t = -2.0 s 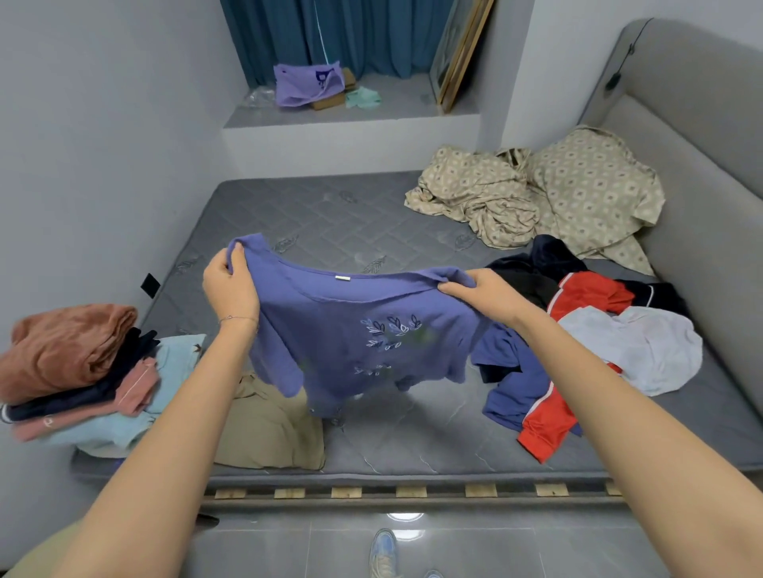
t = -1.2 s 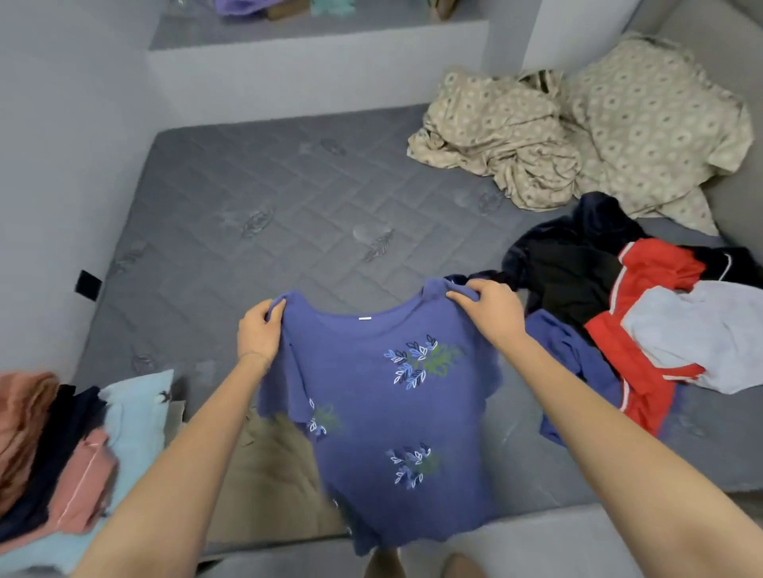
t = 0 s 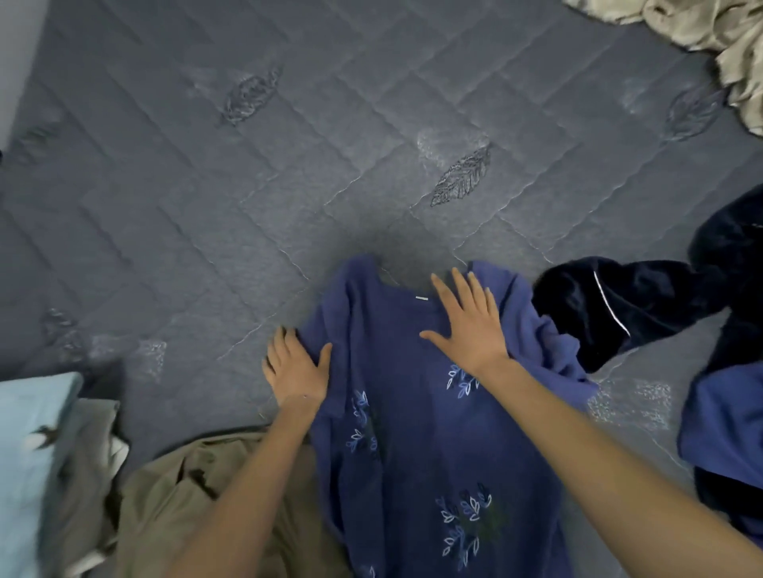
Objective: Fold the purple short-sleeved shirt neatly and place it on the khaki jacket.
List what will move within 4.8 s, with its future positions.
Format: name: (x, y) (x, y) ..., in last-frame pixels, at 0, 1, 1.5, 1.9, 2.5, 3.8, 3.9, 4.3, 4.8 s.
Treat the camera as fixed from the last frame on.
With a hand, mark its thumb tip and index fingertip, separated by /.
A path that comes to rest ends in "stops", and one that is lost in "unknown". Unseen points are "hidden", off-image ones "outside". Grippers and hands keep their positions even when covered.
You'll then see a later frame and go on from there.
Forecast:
purple short-sleeved shirt with leaf embroidery: (435, 447) (427, 448) (425, 461) (435, 460) (463, 460) (485, 435) (479, 432) (501, 464) (449, 449)
left hand: (326, 344)/(287, 329) (265, 364)/(251, 373) (321, 347)/(325, 349) (365, 387)/(361, 361) (479, 370)/(484, 334) (632, 320)/(633, 323) (636, 319)/(639, 318) (537, 352)/(523, 317) (440, 383)/(408, 344)
right hand: (421, 328)/(438, 272) (317, 350)/(326, 306) (371, 349)/(379, 326) (469, 372)/(484, 333) (609, 341)/(606, 344) (642, 348)/(657, 334) (647, 348)/(648, 343) (616, 347)/(622, 341) (477, 376)/(485, 341)

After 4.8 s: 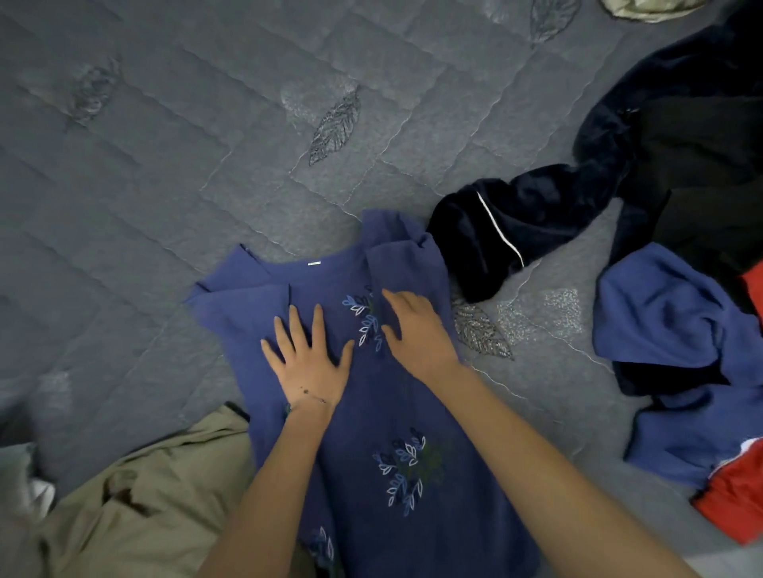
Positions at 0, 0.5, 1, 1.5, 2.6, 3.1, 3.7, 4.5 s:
purple short-sleeved shirt with leaf embroidery: (370, 405) (353, 437) (364, 446) (373, 453) (366, 479) (339, 408) (309, 329) (306, 316)
left hand: (350, 343)/(316, 313) (324, 421)/(295, 371) outside/(313, 550) outside outside (241, 403)/(237, 424) (168, 288)/(168, 289) (151, 314)/(145, 315)
right hand: (383, 327)/(387, 290) (384, 440)/(395, 369) (460, 554)/(478, 479) (508, 573)/(531, 535) (468, 525)/(472, 544) (428, 367)/(422, 362) (395, 215)/(391, 210) (410, 199)/(411, 216)

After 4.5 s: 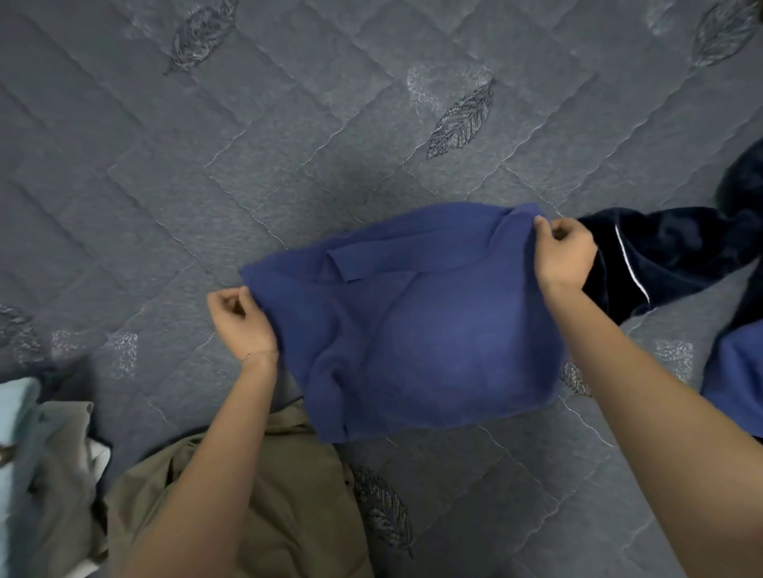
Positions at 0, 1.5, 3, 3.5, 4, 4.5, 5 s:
purple short-sleeved shirt with leaf embroidery: (411, 324) (403, 312) (406, 316) (392, 317) (344, 341) (338, 341) (357, 331)
left hand: (243, 292)/(244, 294) (231, 320)/(237, 321) (547, 366)/(543, 360) (458, 365)/(467, 377) (337, 419)/(342, 411) (342, 393)/(303, 419) (330, 373)/(302, 345)
right hand: (544, 218)/(538, 235) (532, 221)/(534, 241) (489, 265)/(498, 264) (485, 226)/(490, 215) (304, 270)/(305, 248) (344, 309)/(355, 241) (394, 273)/(398, 254)

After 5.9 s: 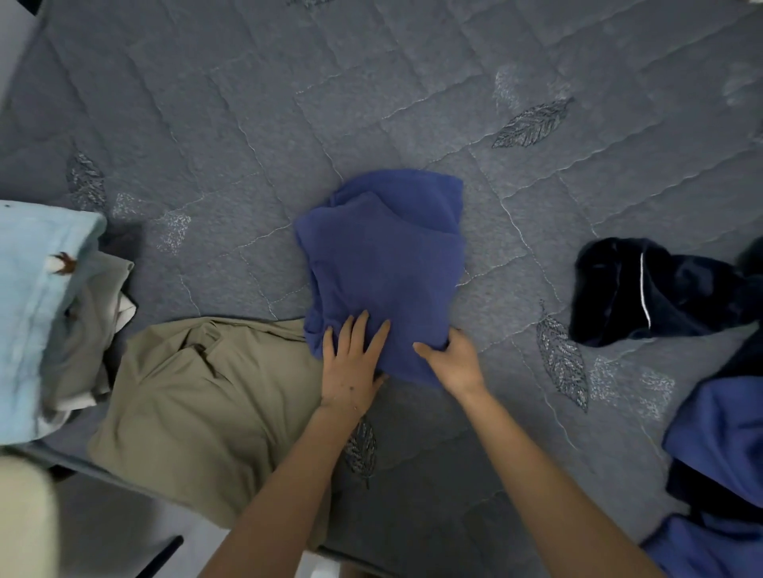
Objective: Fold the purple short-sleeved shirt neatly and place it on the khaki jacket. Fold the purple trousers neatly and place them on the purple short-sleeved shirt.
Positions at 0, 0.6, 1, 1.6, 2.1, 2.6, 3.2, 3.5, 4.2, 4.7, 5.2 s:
purple short-sleeved shirt with leaf embroidery: (384, 274) (388, 243) (390, 226) (389, 231) (387, 239) (406, 301) (229, 417) (216, 424) (237, 435) stops
left hand: (381, 390)/(379, 326) (336, 285)/(339, 271) (335, 177)/(330, 179) (352, 222)/(341, 193) (347, 239)/(309, 213) (365, 281)/(350, 267) (140, 406)/(132, 393) (135, 413)/(122, 392) (202, 458)/(206, 410) outside/(360, 520) outside
right hand: (411, 346)/(420, 340) (442, 280)/(442, 271) (438, 205)/(443, 189) (434, 205)/(444, 208) (412, 230)/(438, 211) (445, 297)/(454, 280) (258, 419)/(271, 404) (235, 435)/(265, 416) (237, 474)/(275, 421) outside outside

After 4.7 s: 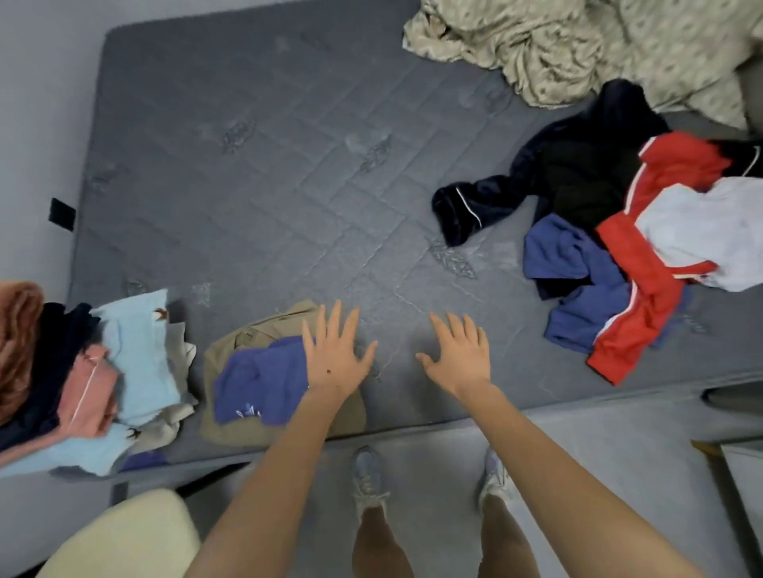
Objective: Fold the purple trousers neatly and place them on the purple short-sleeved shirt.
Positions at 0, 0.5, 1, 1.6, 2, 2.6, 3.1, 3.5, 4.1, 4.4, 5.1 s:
purple trousers: (581, 284) (581, 284) (581, 284) (581, 284) (578, 284) (618, 194) (575, 115) (449, 153) (399, 132) (398, 160) (431, 201)
left hand: (374, 341)/(354, 316) (587, 316)/(549, 279) (618, 257)/(591, 221) (594, 252)/(589, 223) (584, 248)/(572, 254) (602, 132)/(594, 143) (504, 2)/(501, 23) (469, 107)/(438, 43) (376, 52)/(386, 58) (384, 92)/(388, 94) (436, 98)/(437, 121)
right hand: (419, 349)/(435, 308) (628, 332)/(648, 283) (676, 278)/(703, 239) (619, 282)/(634, 253) (611, 303)/(624, 291) (656, 162)/(687, 163) (626, 5)/(657, 15) outside (455, 137)/(470, 155) (439, 140)/(451, 158) (434, 121)/(456, 135)

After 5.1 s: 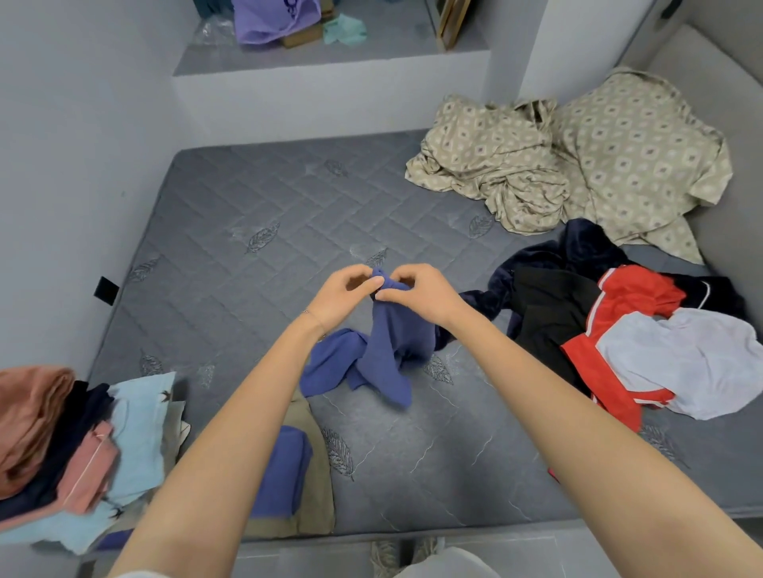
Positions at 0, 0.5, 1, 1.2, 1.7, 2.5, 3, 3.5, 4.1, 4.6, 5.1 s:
purple trousers: (381, 340) (354, 312) (314, 271) (296, 264) (263, 206) (320, 180) (345, 213) (355, 213) (316, 268) (314, 320) (491, 355)
left hand: (378, 279)/(379, 292) (321, 210)/(325, 217) (237, 105)/(238, 109) (173, 65)/(176, 72) outside outside (322, 44)/(357, 24) (323, 34)/(337, 57) (287, 162)/(308, 162) (329, 221)/(333, 234) (500, 293)/(492, 298)
right hand: (376, 294)/(395, 300) (374, 296)/(399, 306) (380, 263)/(411, 272) (369, 190)/(396, 217) outside/(383, 18) outside (373, 18)/(346, 49) (388, 56)/(386, 51) (271, 38)/(308, 81) (372, 172)/(362, 193) (562, 291)/(570, 305)

